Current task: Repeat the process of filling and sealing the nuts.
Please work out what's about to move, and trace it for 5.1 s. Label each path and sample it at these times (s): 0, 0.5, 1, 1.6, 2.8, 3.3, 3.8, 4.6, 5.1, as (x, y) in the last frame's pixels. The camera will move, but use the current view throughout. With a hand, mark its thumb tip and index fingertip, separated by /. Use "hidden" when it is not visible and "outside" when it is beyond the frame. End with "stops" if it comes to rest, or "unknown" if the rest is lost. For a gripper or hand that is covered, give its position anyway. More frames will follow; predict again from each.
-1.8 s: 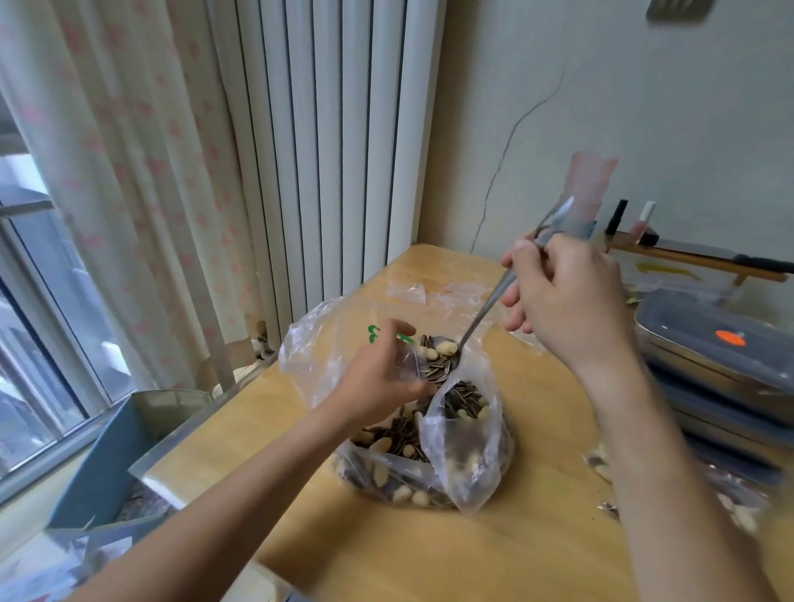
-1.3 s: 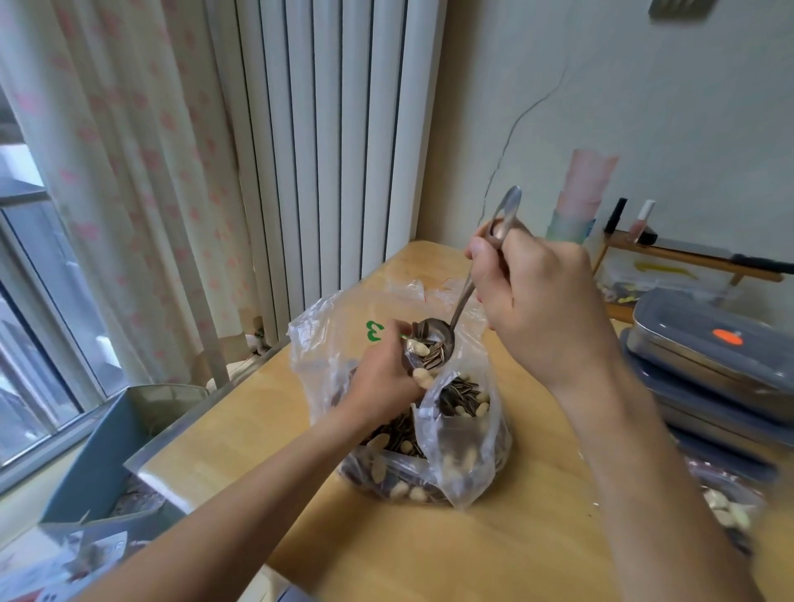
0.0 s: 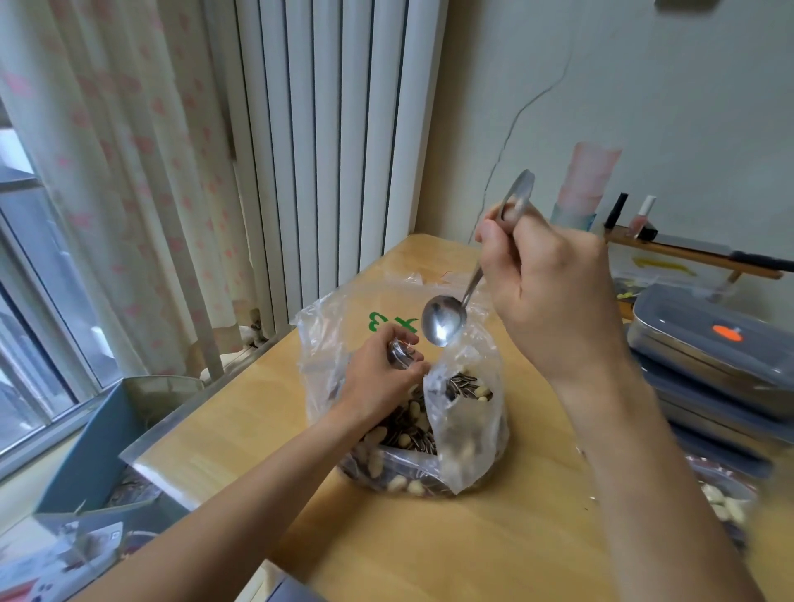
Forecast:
long metal spoon: (475, 276) (542, 270) (607, 280) (508, 330) (533, 316) (539, 290) (502, 277) (498, 265) (496, 265)
large clear plastic bag of nuts with green print: (416, 412) (426, 398) (457, 373) (440, 395) (442, 396) (440, 404) stops
small clear zip bag: (402, 360) (390, 340) (417, 325) (398, 359) (403, 368) (430, 362) (438, 358) (434, 349) (430, 344)
left hand: (428, 361)/(416, 345) (395, 332)/(405, 321) (431, 317)/(437, 303) (420, 375)/(403, 351) (412, 371)/(407, 359) (455, 372)/(432, 353) (475, 368)/(446, 352) (466, 354)/(444, 343) (463, 348)/(442, 328)
right hand: (496, 220)/(493, 239) (559, 242)/(564, 273) (646, 202)/(642, 235) (504, 267)/(515, 302) (581, 264)/(560, 289) (586, 234)/(562, 267) (514, 218)/(516, 248) (513, 213)/(513, 236) (517, 207)/(519, 231)

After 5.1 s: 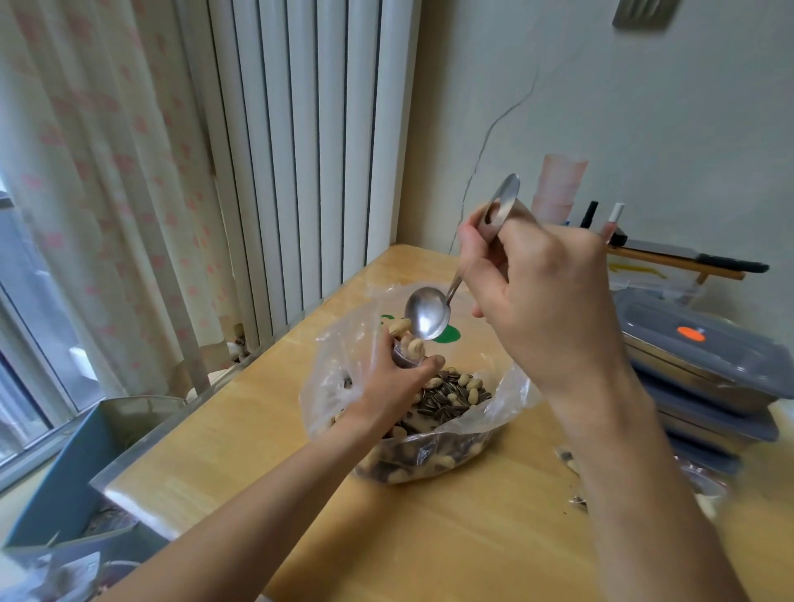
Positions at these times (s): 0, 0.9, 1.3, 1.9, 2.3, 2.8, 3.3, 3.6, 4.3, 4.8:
long metal spoon: (459, 277) (451, 327) (451, 340) (453, 396) stops
small clear zip bag: (408, 355) (367, 359) (391, 374) (404, 376) (403, 391) (411, 377) (501, 409) (595, 480) (582, 505) hidden
small clear zip bag: hidden hidden hidden hidden hidden hidden hidden hidden (445, 327) (429, 327)
left hand: (440, 358)/(419, 338) (373, 346)/(381, 339) (411, 379)/(413, 361) (426, 362)/(402, 339) (394, 374)/(395, 366) (399, 343)/(400, 366) (492, 363)/(487, 383) (523, 409)/(529, 429) (433, 416)/(439, 381) (423, 423)/(438, 383)
right hand: (477, 221)/(482, 243) (484, 280)/(471, 314) (470, 325)/(471, 342) (413, 354)/(413, 368) (420, 366)/(420, 370) (433, 353)/(430, 357) (531, 369)/(527, 374) (638, 458)/(621, 459) (546, 378)/(534, 379) (436, 346)/(435, 332)

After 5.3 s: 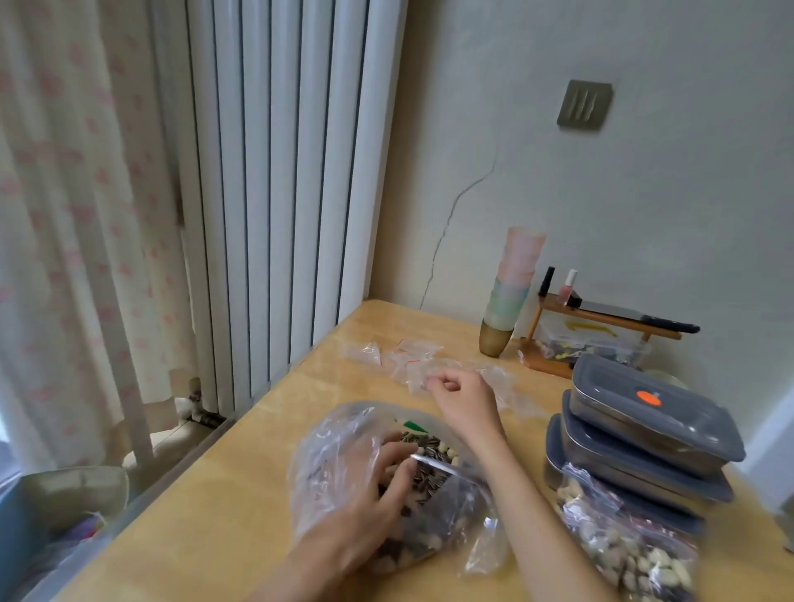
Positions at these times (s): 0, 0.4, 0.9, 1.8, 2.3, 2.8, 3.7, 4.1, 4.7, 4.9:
large clear plastic bag of nuts with green print: (397, 490) (430, 517) stops
small clear zip bag: (429, 377) (420, 452) (406, 490) (398, 446) (395, 453) (392, 454) (395, 460) (396, 458) (388, 451) (390, 455)
left hand: (412, 456)/(420, 447) (410, 396)/(435, 419) (389, 416)/(419, 436) (400, 448)/(393, 447) (408, 449)/(386, 438) (401, 457)/(382, 422) (418, 460)/(397, 438) (424, 463)/(397, 425) (413, 446)/(415, 431) (412, 470)/(408, 439)
right hand: (431, 377)/(427, 392) (423, 450)/(408, 455) (410, 454)/(387, 472) (404, 420)/(405, 412) (378, 429)/(410, 455) (378, 438)/(398, 444) (398, 439)/(397, 450) (409, 437)/(408, 466) (384, 450)/(384, 453) (389, 461)/(394, 462)

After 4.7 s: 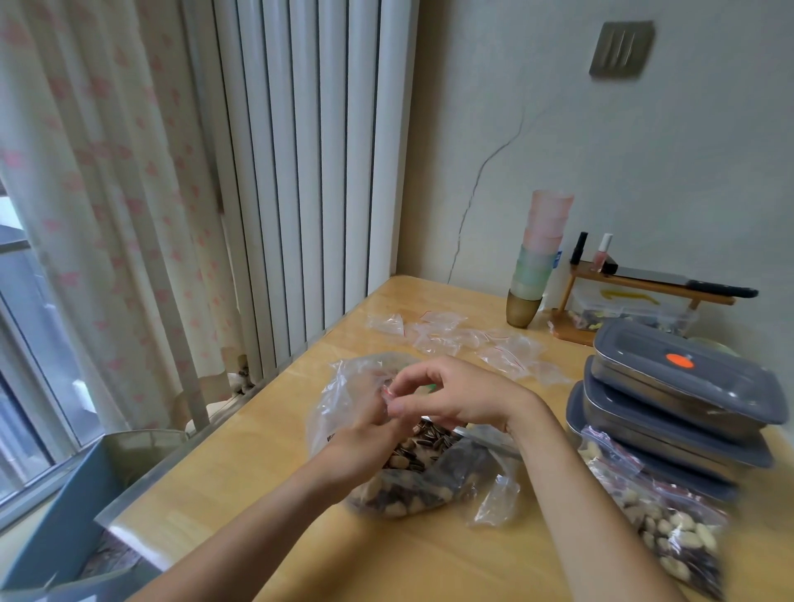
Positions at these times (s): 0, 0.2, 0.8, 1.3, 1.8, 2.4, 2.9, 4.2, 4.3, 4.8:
long metal spoon: (462, 432) (462, 432) (445, 425) (443, 403) (434, 358) (448, 354) (434, 370) (504, 348) (505, 350) (503, 339)
small clear zip bag: (391, 402) (394, 406) (381, 399) (371, 397) (357, 400) (350, 398) (350, 393) (399, 410) stops
left hand: (421, 403)/(424, 389) (422, 426)/(418, 397) (399, 406)/(388, 413) (384, 395)/(392, 403) (374, 401)/(374, 406) (366, 405)/(369, 402) (361, 395)/(368, 390) (424, 429)/(393, 398) (419, 429)/(393, 398) (429, 434)/(400, 391)
right hand: (392, 404)/(393, 408) (397, 415)/(403, 417) (450, 425)/(438, 430) (455, 421)/(465, 421) (450, 321)/(451, 330) (450, 310)/(452, 329) (460, 324)/(449, 346) (551, 298)/(532, 316) (549, 300)/(531, 317) (539, 293)/(522, 310)

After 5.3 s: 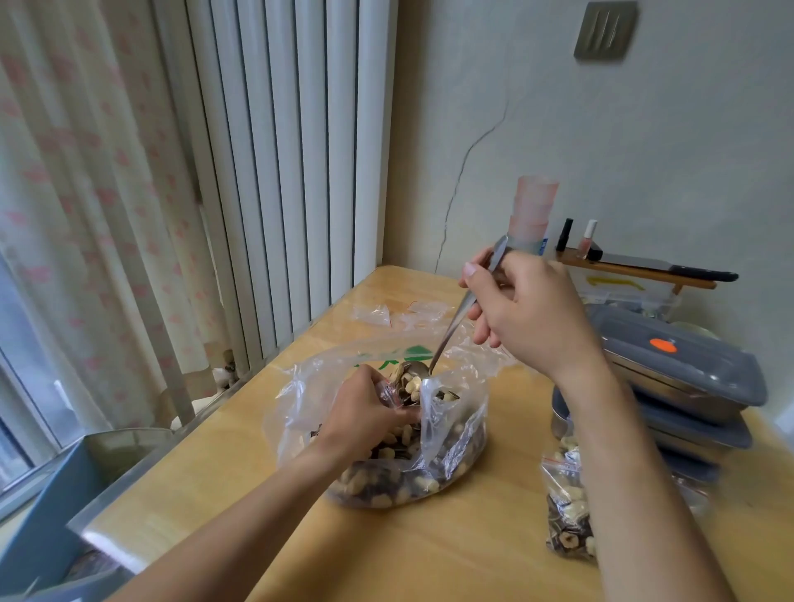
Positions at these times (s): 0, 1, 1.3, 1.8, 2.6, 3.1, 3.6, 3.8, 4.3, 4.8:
long metal spoon: (455, 323) (410, 323) (410, 317) (433, 311) (462, 353) (434, 393) (480, 374) (490, 351) (470, 336) (435, 324)
large clear plastic bag of nuts with green print: (391, 431) (391, 431) (391, 431) (391, 431) (391, 431) (372, 435) (376, 431) (371, 435) stops
small clear zip bag: (393, 395) (390, 383) (387, 377) (375, 377) (375, 386) (352, 379) (368, 394) (387, 393) (400, 394) (404, 397)
left hand: (419, 406)/(386, 385) (420, 388)/(388, 377) (422, 375)/(385, 371) (410, 385)/(388, 379) (396, 403)/(377, 377) (369, 395)/(361, 387) (377, 403)/(363, 375) (396, 412)/(379, 379) (416, 412)/(392, 380) (409, 401)/(396, 389)
right hand: (474, 262)/(470, 286) (393, 288)/(411, 299) (405, 275)/(414, 286) (441, 255)/(446, 271) (466, 310)/(468, 333) (470, 339)/(460, 369) (545, 330)/(522, 346) (554, 307)/(534, 320) (504, 269)/(497, 302) (451, 255)/(460, 296)

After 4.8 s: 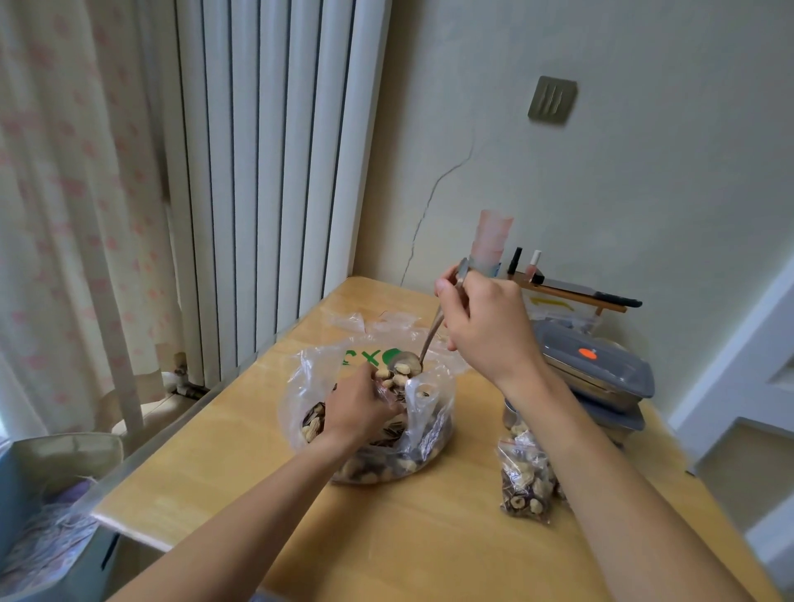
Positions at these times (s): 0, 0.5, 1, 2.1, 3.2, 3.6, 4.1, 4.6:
long metal spoon: (433, 328) (426, 324) (407, 328) (433, 324) (440, 379) (416, 395) (487, 412) (487, 412)
small clear zip bag: (387, 392) (381, 386) (380, 384) (372, 379) (370, 387) (378, 395) (383, 404) (381, 406)
left hand: (392, 395)/(380, 385) (395, 397)/(382, 379) (394, 390)/(382, 382) (395, 380)/(383, 378) (391, 390)/(383, 370) (389, 400)/(382, 407) (385, 421)/(388, 367) (391, 406)/(395, 385)
right hand: (446, 276)/(454, 307) (437, 277)/(438, 297) (416, 288)/(418, 299) (453, 277)/(452, 295) (457, 364)/(453, 382) (420, 383)/(430, 414) (396, 410)/(381, 402) (389, 404)/(394, 403)

